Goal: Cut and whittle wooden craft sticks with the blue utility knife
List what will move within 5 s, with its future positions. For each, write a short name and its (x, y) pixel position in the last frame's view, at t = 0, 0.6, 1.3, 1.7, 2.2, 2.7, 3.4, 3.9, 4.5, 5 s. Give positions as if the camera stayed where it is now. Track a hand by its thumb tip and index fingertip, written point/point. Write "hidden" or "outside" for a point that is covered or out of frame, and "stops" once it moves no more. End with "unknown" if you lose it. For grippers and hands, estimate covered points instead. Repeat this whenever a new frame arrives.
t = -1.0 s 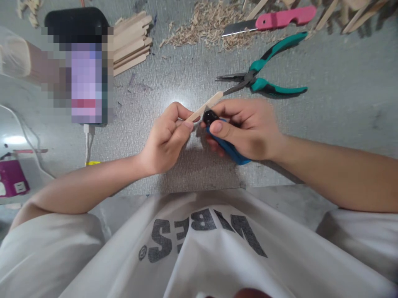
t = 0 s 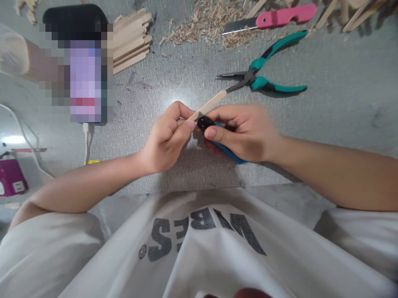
blue utility knife: (223, 147) (224, 149) (225, 148) (227, 148) (227, 147) (230, 140) (233, 123) (237, 116) (301, 91) (289, 102)
wooden craft stick: (207, 107) (208, 107) (207, 106) (207, 106) (205, 104) (203, 104) (192, 115) (191, 120) (193, 121) (201, 124)
left hand: (235, 119)/(222, 130) (234, 118)/(221, 131) (233, 116)/(220, 130) (233, 116)/(221, 129) (233, 116)/(221, 128) (234, 116)/(222, 125) (219, 135)/(224, 115) (230, 131)/(225, 111) (231, 134)/(226, 108) (233, 143)/(233, 111)
right hand: (231, 140)/(236, 138) (229, 142)/(237, 140) (231, 142)/(238, 140) (230, 139)/(239, 141) (235, 133)/(239, 137) (235, 125)/(241, 131) (238, 100)/(251, 110) (252, 93)/(256, 85) (270, 99)/(252, 111) (234, 118)/(256, 123)

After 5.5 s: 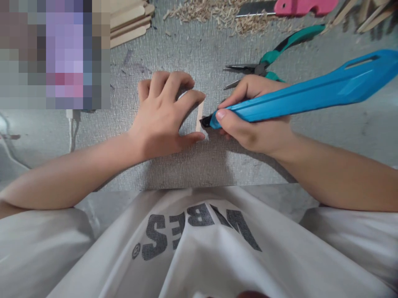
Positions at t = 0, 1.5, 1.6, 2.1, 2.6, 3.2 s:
blue utility knife: (297, 97) (307, 97) (316, 101) (321, 100) (302, 103) (311, 115)
wooden craft stick: (200, 117) (196, 86) (200, 83) (205, 77) (203, 70) (207, 81)
left hand: (232, 138)/(235, 103) (239, 118)/(231, 93) (242, 114)/(230, 112) (257, 109)/(226, 120) (254, 104)/(223, 116) (246, 106)/(227, 119)
right hand: (239, 112)/(259, 117) (246, 98)/(263, 107) (256, 97)/(265, 106) (264, 100)/(273, 96) (262, 105)/(275, 92) (258, 112)/(269, 97)

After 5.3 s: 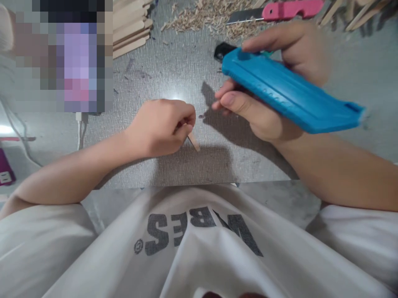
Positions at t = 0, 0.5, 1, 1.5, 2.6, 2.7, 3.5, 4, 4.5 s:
blue utility knife: hidden (309, 23) (246, 69) (245, 91) (222, 141) (222, 138) (220, 138) (216, 135) (223, 125)
wooden craft stick: (192, 139) (190, 122) (192, 124) (193, 128) (203, 134) (203, 133) (202, 133) (202, 132) (202, 118)
left hand: (218, 126)/(220, 131) (230, 132)/(221, 109) (231, 133)/(222, 108) (233, 135)/(224, 112) (220, 129)/(220, 134) (219, 130)/(219, 133) (220, 130)/(219, 133) (220, 131)/(217, 135) (217, 124)/(228, 113)

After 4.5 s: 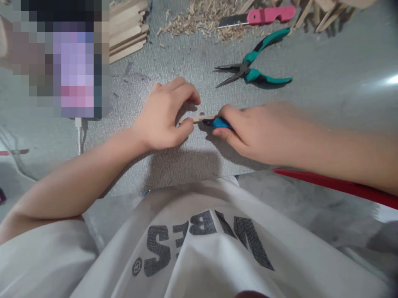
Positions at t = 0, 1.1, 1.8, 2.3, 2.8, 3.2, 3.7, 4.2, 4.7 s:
blue utility knife: (222, 124) (216, 111) (215, 111) (216, 113) (215, 113) (214, 113) (216, 114) (228, 94) (221, 122)
wooden craft stick: (203, 118) (203, 91) (204, 87) (200, 94) (201, 91) (205, 86) (201, 91) (196, 99) (207, 103)
left hand: (218, 123)/(228, 112) (219, 98)/(214, 119) (220, 96)/(217, 119) (219, 103)/(213, 121) (218, 102)/(213, 122) (222, 101)/(219, 123) (221, 102)/(219, 122) (219, 107)/(219, 126) (231, 118)/(223, 133)
right hand: (249, 130)/(259, 127) (235, 116)/(236, 104) (234, 118)/(238, 109) (237, 120)/(244, 115) (235, 120)/(237, 114) (234, 119)/(236, 113) (235, 122)/(240, 112) (243, 103)/(251, 94) (244, 114)/(234, 113)

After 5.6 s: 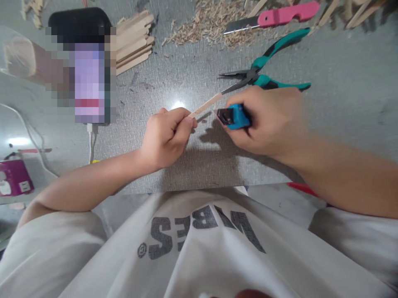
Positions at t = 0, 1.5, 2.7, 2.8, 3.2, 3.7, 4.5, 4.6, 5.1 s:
blue utility knife: (237, 117) (223, 120) (223, 122) (223, 122) (224, 125) (223, 121) (229, 114) (234, 108) (224, 116)
wooden craft stick: (205, 105) (205, 106) (206, 108) (206, 108) (207, 114) (214, 107) (210, 101) (210, 100) (211, 97)
left hand: (224, 117)/(227, 133) (220, 117)/(220, 135) (221, 119)/(215, 138) (221, 119)/(215, 137) (223, 123)/(214, 138) (226, 119)/(225, 139) (231, 114)/(231, 129) (231, 114)/(230, 131) (233, 110)/(231, 128)
right hand: (252, 117)/(248, 111) (234, 132)/(251, 117) (234, 131)/(250, 117) (235, 132)/(252, 118) (239, 133)/(251, 121) (237, 127)/(250, 117) (239, 125)/(255, 112) (241, 120)/(254, 107) (234, 128)/(251, 112)

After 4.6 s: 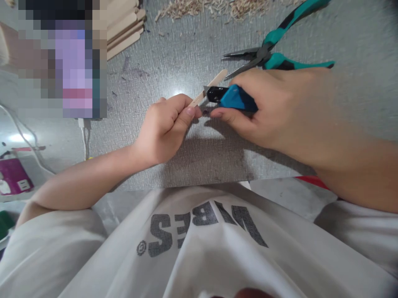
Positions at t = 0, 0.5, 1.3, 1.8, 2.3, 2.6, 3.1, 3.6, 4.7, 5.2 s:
blue utility knife: (234, 98) (224, 107) (222, 108) (222, 108) (224, 107) (227, 103) (227, 105) (244, 89) (235, 118) (225, 132)
wooden craft stick: (207, 89) (207, 85) (207, 85) (206, 82) (206, 84) (206, 86) (206, 87) (209, 118) (207, 128) (207, 127)
left hand: (231, 104)/(231, 123) (233, 100)/(231, 120) (232, 101)/(229, 121) (227, 102)/(232, 119) (229, 102)/(233, 119) (228, 103)/(231, 120) (226, 103)/(229, 121) (224, 118)/(219, 133) (218, 128)/(220, 133) (219, 128)/(220, 133)
right hand: (242, 110)/(257, 95) (235, 120)/(253, 102) (234, 120)/(255, 106) (233, 120)/(255, 104) (234, 120)/(256, 104) (236, 114)/(257, 99) (239, 117)/(259, 104) (248, 99)/(269, 91) (250, 128)/(282, 132) (245, 140)/(271, 142)

